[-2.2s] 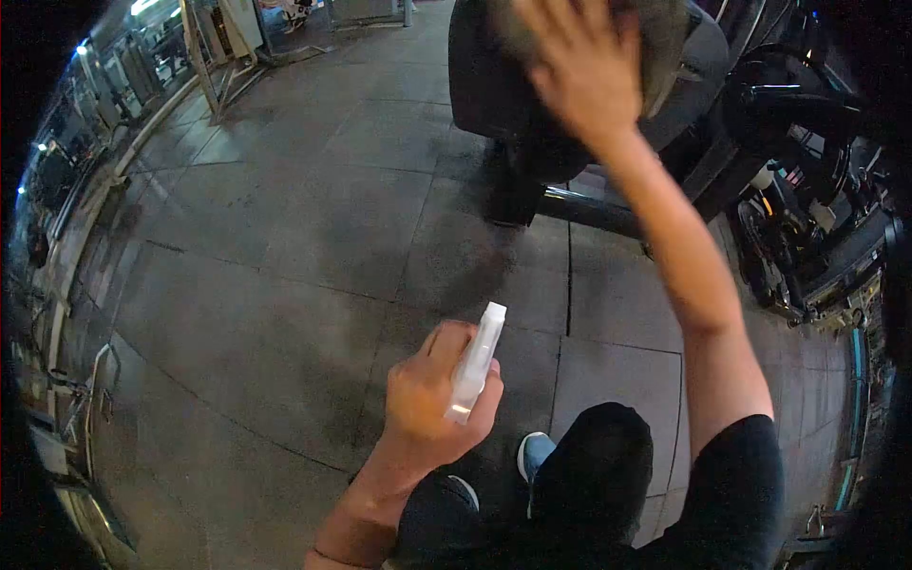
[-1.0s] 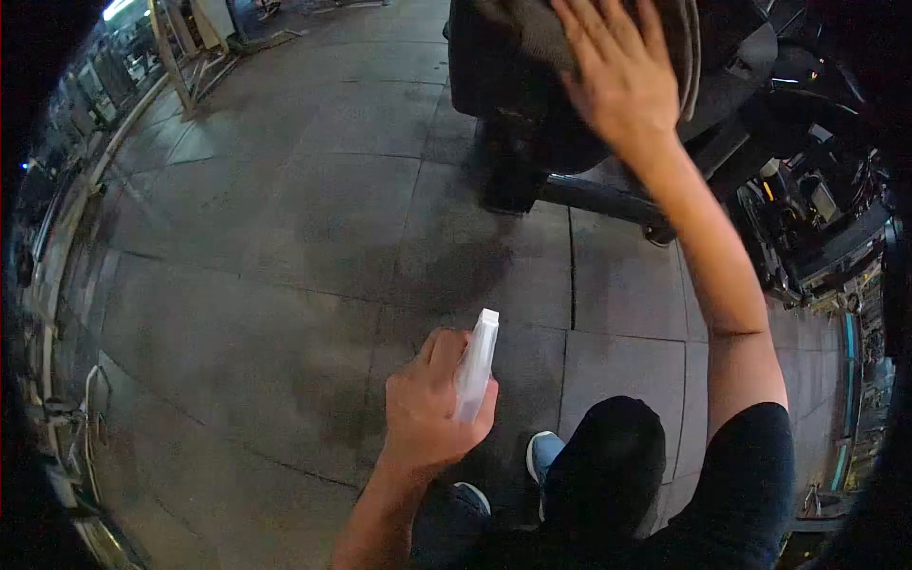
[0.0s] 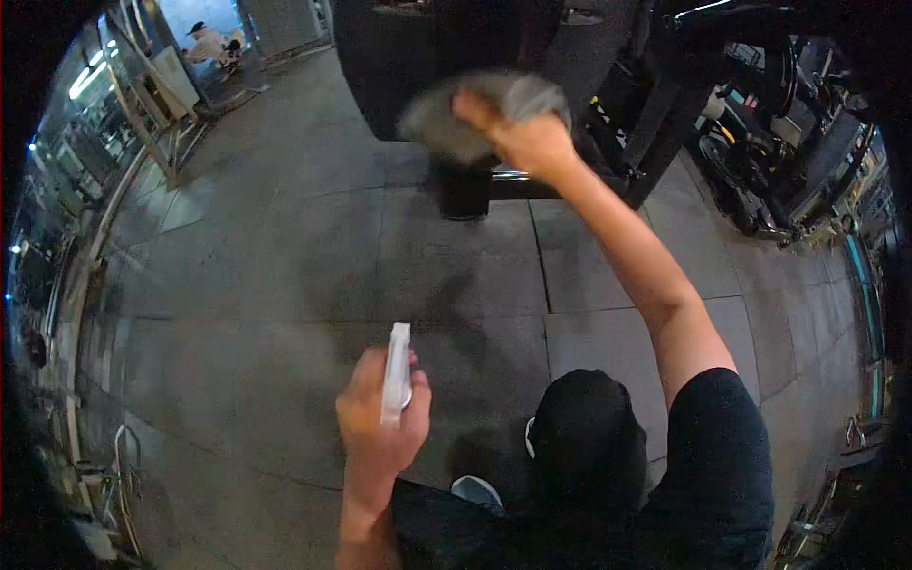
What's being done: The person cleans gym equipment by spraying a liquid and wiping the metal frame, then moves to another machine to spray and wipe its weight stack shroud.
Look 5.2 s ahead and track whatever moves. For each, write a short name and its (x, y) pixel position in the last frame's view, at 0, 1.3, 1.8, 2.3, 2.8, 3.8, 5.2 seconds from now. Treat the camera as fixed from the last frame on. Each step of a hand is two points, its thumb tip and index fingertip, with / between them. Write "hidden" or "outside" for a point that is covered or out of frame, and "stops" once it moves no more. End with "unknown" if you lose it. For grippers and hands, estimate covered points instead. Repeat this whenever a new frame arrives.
clear spray bottle with white trigger head: (396, 376) (390, 374) (392, 371) (399, 361) (395, 368) (417, 351) (418, 370)
gray cleaning cloth: (477, 114) (613, 55) (578, 69) outside outside (444, 119) (440, 118)
left hand: (417, 376)/(407, 359) (414, 368)/(408, 352) (416, 369)/(410, 348) (420, 367)/(413, 348) (413, 367)/(405, 346) (421, 360)/(404, 339) (427, 376)/(420, 352)
right hand: (489, 131)/(462, 99) (591, 52)/(611, 49) (533, 93)/(568, 53) outside outside (446, 161)/(419, 135) (458, 161)/(435, 146)

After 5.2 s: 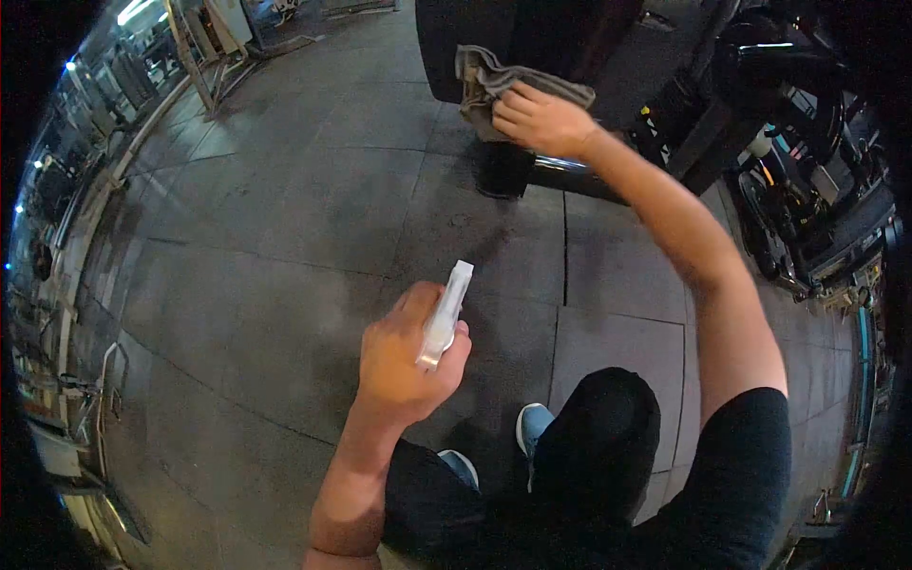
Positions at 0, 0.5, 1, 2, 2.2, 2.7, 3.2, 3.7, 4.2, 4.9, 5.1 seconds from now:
clear spray bottle with white trigger head: (445, 318) (407, 340) (385, 322) (442, 298) (433, 314) (441, 302) (442, 305) (452, 304) (431, 304) (415, 301) (421, 298)
gray cleaning cloth: (506, 88) (609, 69) (664, 74) (523, 156) (526, 146) (497, 180) (495, 144) (509, 188) (506, 174) (492, 134) (488, 168)
left hand: (453, 326)/(451, 300) (437, 343)/(434, 316) (416, 325)/(412, 299) (425, 335)/(415, 295) (425, 328)/(415, 286) (437, 314)/(430, 269) (439, 314)/(431, 276) (445, 312)/(439, 277) (428, 309)/(421, 282) (412, 315)/(400, 283) (414, 312)/(407, 277)
right hand: (515, 132)/(496, 113) (546, 89)/(590, 56) (627, 36)/(675, 15) (537, 141)/(517, 136) (530, 150)/(511, 139) (499, 201)/(487, 185) (511, 158)/(493, 145) (518, 206)/(509, 194) (509, 183)/(490, 175) (485, 153)/(481, 137) (478, 180)/(475, 170)

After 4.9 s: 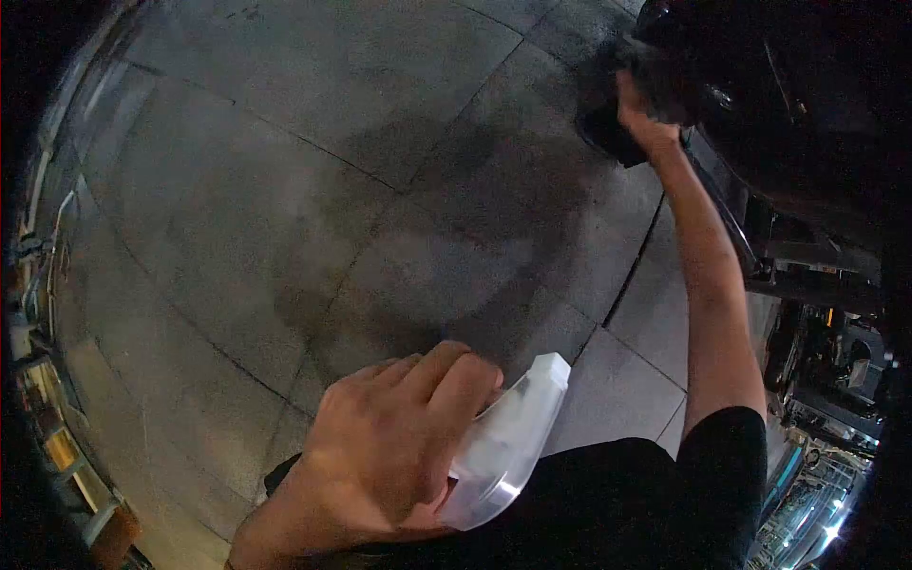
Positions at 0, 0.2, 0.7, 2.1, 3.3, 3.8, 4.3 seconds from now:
clear spray bottle with white trigger head: (506, 445) (522, 447) (531, 458) (537, 334) hidden hidden hidden
gray cleaning cloth: (648, 80) (610, 109) (659, 88) (642, 303) hidden hidden hidden
left hand: (487, 452)/(488, 385) (492, 451)/(509, 388) (502, 445)/(516, 399) (539, 364)/(541, 340) unknown
right hand: (625, 95)/(631, 73) (590, 115)/(590, 98) (654, 136)/(659, 110) (669, 259)/(665, 267) unknown

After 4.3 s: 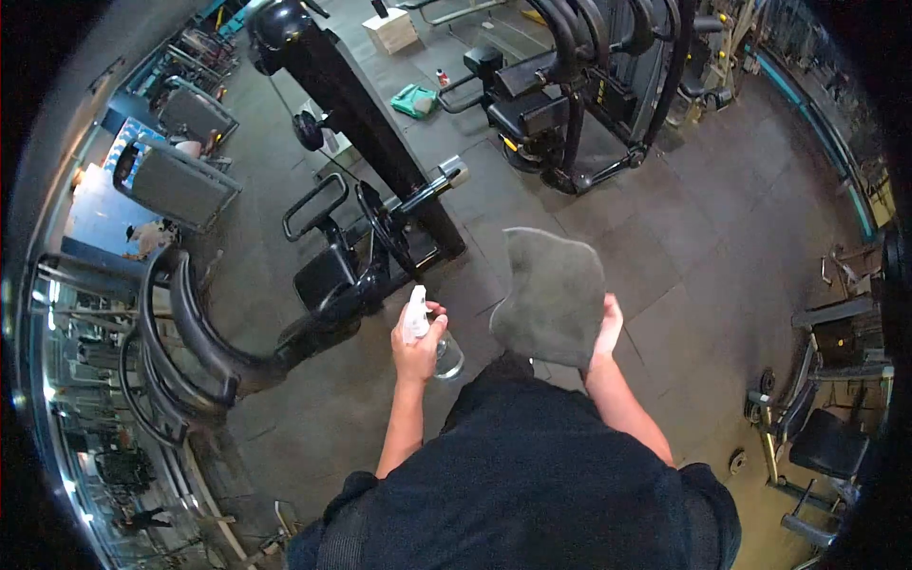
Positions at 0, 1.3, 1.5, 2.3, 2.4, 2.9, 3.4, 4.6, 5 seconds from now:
clear spray bottle with white trigger head: (433, 339) (450, 148) (448, 152) (352, 24) (331, 11) (313, 11) (273, 6) (341, 68) (343, 81)
gray cleaning cloth: (550, 296) (499, 105) (495, 94) outside outside outside outside (261, 14) (263, 2)
left hand: (441, 318)/(433, 304) (446, 133)/(434, 130) (445, 140)/(416, 136) (355, 14)/(340, 14) (335, 1)/(321, 2) outside/(300, 3) outside (344, 61)/(329, 65) (352, 74)/(337, 75)
right hand: (603, 292)/(578, 281) (519, 89)/(500, 100) (516, 75)/(496, 83) outside outside outside outside (263, 4)/(247, 8) (253, 4)/(249, 12)

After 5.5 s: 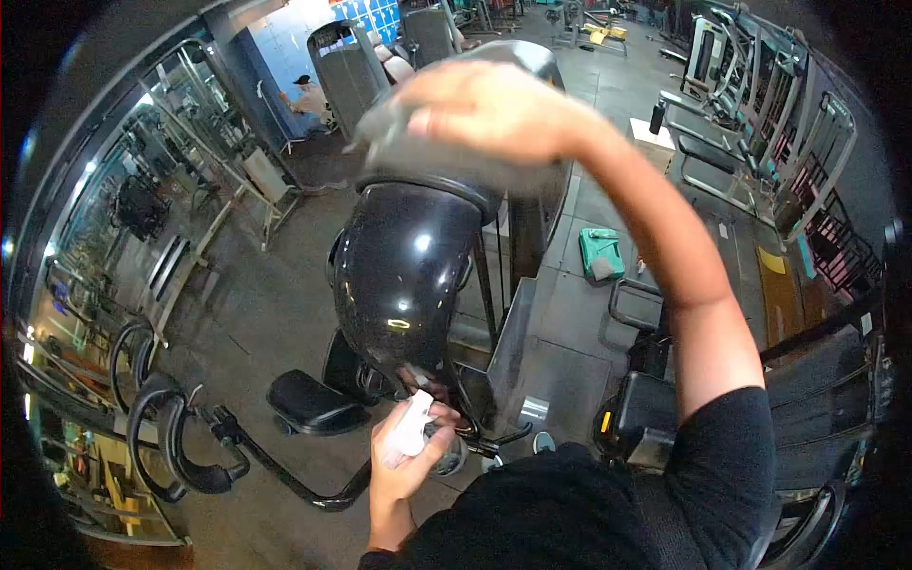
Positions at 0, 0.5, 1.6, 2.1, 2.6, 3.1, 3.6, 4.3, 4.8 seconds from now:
gray cleaning cloth: (442, 150) (448, 122) (537, 58) (531, 113) (534, 198) (545, 192) (553, 147) (551, 161) (523, 72)
left hand: (448, 431)/(442, 412) (450, 428)/(442, 406) (435, 432)/(424, 402) (433, 434)/(422, 406) (434, 432)/(418, 404) (432, 433)/(414, 403) (430, 431)/(414, 402) (430, 433)/(410, 402) (430, 437)/(411, 412)
right hand: (436, 116)/(414, 96) (417, 118)/(403, 102) (537, 45)/(538, 36) (552, 98)/(562, 73) (540, 214)/(561, 165) (544, 208)/(556, 179) (562, 144)/(566, 135) (548, 170)/(568, 140) (520, 37)/(501, 41)

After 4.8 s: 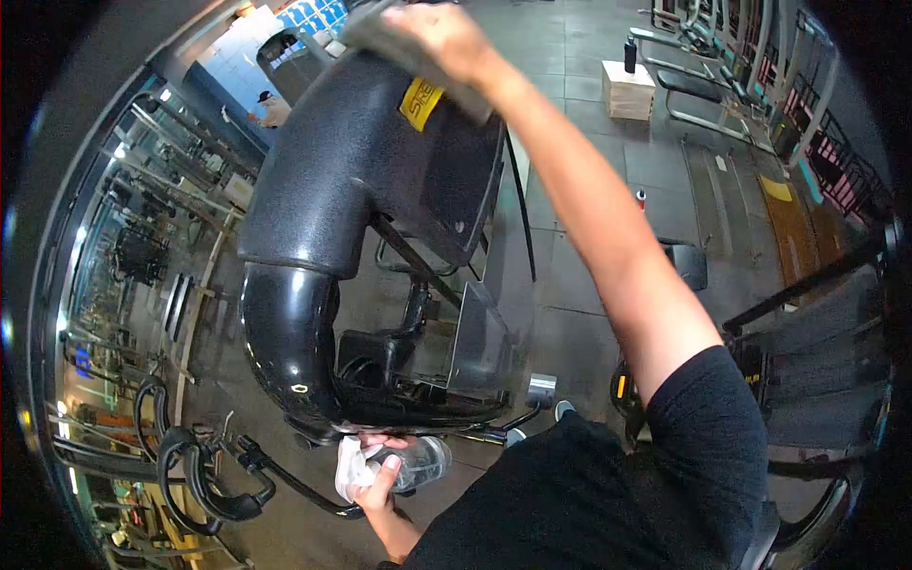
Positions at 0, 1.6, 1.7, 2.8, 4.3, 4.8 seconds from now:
clear spray bottle with white trigger head: (399, 465) hidden hidden (577, 190) (544, 123) (596, 154)
gray cleaning cloth: (410, 57) hidden hidden (667, 156) (384, 142) (425, 185)

